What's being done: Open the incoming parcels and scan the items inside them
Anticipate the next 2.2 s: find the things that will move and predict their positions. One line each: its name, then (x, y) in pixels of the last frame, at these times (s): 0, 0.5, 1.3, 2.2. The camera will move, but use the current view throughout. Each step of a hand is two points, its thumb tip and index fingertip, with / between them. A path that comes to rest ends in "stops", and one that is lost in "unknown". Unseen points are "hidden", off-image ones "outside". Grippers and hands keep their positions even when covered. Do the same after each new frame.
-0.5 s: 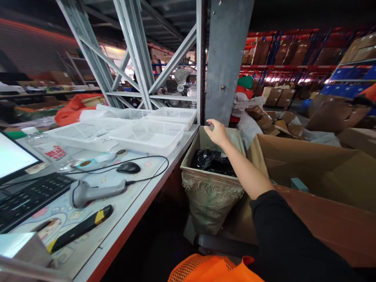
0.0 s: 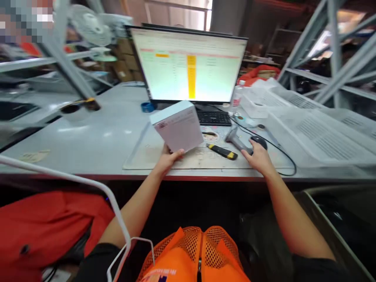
white and pale teal product box: (178, 128) (191, 133) (163, 144) (166, 144)
gray handheld barcode scanner: (237, 141) (231, 134) stops
left hand: (182, 151)/(174, 142) (188, 152)/(177, 144) (145, 142)/(126, 132) (155, 149)/(147, 144)
right hand: (242, 150)/(248, 140) (230, 141)/(232, 140) (231, 142)/(232, 137) (211, 125)/(207, 122)

